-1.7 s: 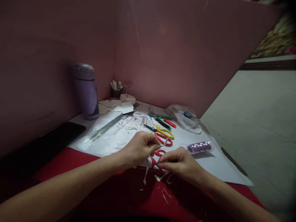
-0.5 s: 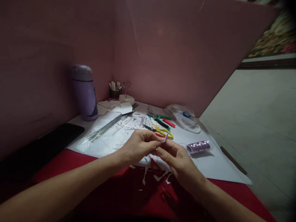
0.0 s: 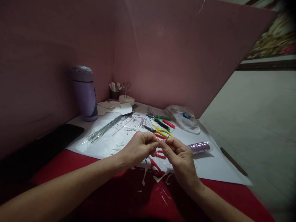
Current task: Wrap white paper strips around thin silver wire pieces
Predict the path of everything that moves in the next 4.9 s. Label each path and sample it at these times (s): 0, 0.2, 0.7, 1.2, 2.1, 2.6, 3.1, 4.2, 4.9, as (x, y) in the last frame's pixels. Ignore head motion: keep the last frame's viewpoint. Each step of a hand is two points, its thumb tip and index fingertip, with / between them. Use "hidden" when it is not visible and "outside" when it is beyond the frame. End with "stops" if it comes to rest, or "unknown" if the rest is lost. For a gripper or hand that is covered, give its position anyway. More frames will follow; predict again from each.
thin wire with lilac thread-wrapped paper strip: (164, 141) (164, 141) (165, 142) (165, 142) (166, 142) (164, 140) (161, 138) (164, 153) (175, 161)
left hand: (163, 143)/(161, 151) (161, 146)/(161, 152) (157, 148)/(159, 154) (161, 148)/(160, 154) (165, 145)/(161, 156) (162, 144)/(157, 151) (158, 141)/(156, 147) (160, 155)/(161, 161) (164, 162)/(167, 166)
right hand: (160, 142)/(163, 148) (161, 142)/(164, 149) (163, 142)/(167, 150) (163, 142)/(167, 150) (164, 143)/(168, 149) (162, 142)/(163, 147) (160, 145)/(160, 150) (173, 149)/(166, 151) (171, 138)/(169, 139)

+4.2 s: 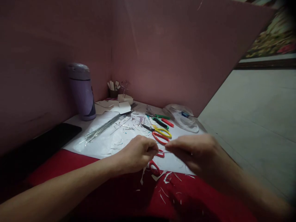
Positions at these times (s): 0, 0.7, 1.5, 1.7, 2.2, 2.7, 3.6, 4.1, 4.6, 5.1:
thin wire with lilac thread-wrapped paper strip: (162, 152) (173, 160) (167, 145) (162, 153) (164, 146) (165, 143) (162, 141) (169, 145) (163, 151) (164, 147)
left hand: (158, 154)/(159, 160) (162, 161)/(165, 165) (161, 150)/(159, 154) (156, 154)/(158, 160) (158, 150)/(158, 154) (160, 148)/(157, 152) (157, 145)/(155, 150) (164, 150)/(160, 153) (156, 153)/(156, 158) (156, 148)/(157, 153)
right hand: (171, 148)/(165, 150) (169, 137)/(167, 138) (163, 157)/(162, 162) (169, 158)/(164, 165) (166, 172)/(158, 178) (161, 165)/(161, 171) (167, 171)/(163, 175) (167, 149)/(166, 154) (164, 169)/(160, 178) (157, 165)/(157, 177)

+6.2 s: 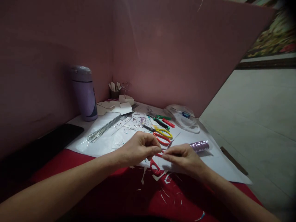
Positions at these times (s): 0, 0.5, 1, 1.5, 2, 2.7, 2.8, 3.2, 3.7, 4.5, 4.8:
thin wire with lilac thread-wrapped paper strip: (168, 146) (171, 159) (165, 142) (165, 142) (165, 141) (166, 142) (166, 142) (166, 142) (161, 138) (163, 144) (171, 156)
left hand: (163, 150)/(161, 154) (164, 159)/(163, 162) (160, 146)/(160, 150) (163, 143)/(161, 148) (160, 144)/(160, 151) (159, 146)/(160, 153) (159, 146)/(159, 153) (162, 144)/(159, 151) (157, 142)/(156, 147) (155, 147)/(156, 152) (162, 159)/(164, 162)
right hand: (162, 155)/(161, 160) (168, 142)/(167, 145) (160, 164)/(156, 172) (154, 147)/(150, 149) (160, 143)/(162, 152) (163, 143)/(164, 153) (162, 143)/(164, 152) (162, 143)/(163, 152) (160, 145)/(158, 149) (162, 163)/(158, 171) (170, 140)/(169, 143)

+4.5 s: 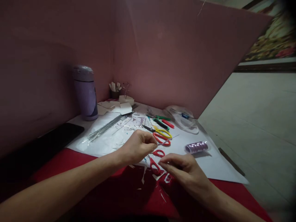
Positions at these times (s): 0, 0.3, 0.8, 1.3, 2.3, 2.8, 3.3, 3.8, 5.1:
thin wire with lilac thread-wrapped paper strip: (163, 144) (172, 156) (168, 159) (166, 151) (175, 167) (167, 143) (176, 164) (171, 150) (168, 141)
left hand: (156, 147)/(157, 152) (163, 158)/(165, 162) (157, 159)/(159, 166) (157, 154)/(157, 160) (165, 168)/(166, 171) (163, 148)/(161, 151) (167, 166)/(168, 169) (165, 154)/(164, 157) (167, 146)/(164, 148)
right hand: (162, 163)/(159, 170) (171, 140)/(170, 143) (171, 145)/(167, 148) (165, 167)/(160, 172) (168, 153)/(168, 155) (158, 171)/(158, 176) (169, 148)/(168, 150) (161, 169)/(161, 174) (160, 151)/(159, 155)

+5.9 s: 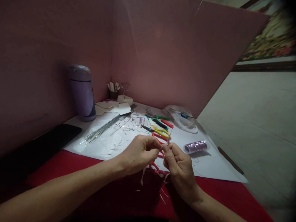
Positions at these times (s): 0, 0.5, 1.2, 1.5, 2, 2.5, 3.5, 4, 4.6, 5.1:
left hand: (160, 151)/(164, 154) (159, 151)/(161, 157) (159, 151)/(161, 156) (164, 150)/(161, 155) (165, 147)/(162, 154) (162, 148)/(160, 156) (158, 149)/(161, 156) (159, 149)/(160, 156) (160, 149)/(159, 157) (158, 151)/(159, 155)
right hand: (164, 147)/(165, 158) (164, 148)/(166, 161) (163, 149)/(164, 159) (164, 148)/(164, 159) (164, 148)/(164, 157) (163, 148)/(164, 159) (162, 149)/(162, 159) (163, 147)/(164, 157) (163, 146)/(160, 147) (165, 142)/(165, 147)

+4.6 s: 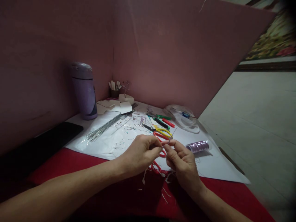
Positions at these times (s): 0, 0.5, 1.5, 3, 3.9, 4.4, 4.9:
left hand: (163, 148)/(162, 156) (161, 150)/(162, 155) (161, 153)/(163, 153) (161, 151)/(159, 156) (156, 151)/(160, 155) (161, 151)/(161, 157) (160, 146)/(159, 154)
right hand: (165, 145)/(162, 147) (167, 142)/(167, 147) (165, 143)/(167, 149) (164, 143)/(166, 149) (162, 146)/(163, 152) (162, 146)/(165, 152) (162, 145)/(162, 151)

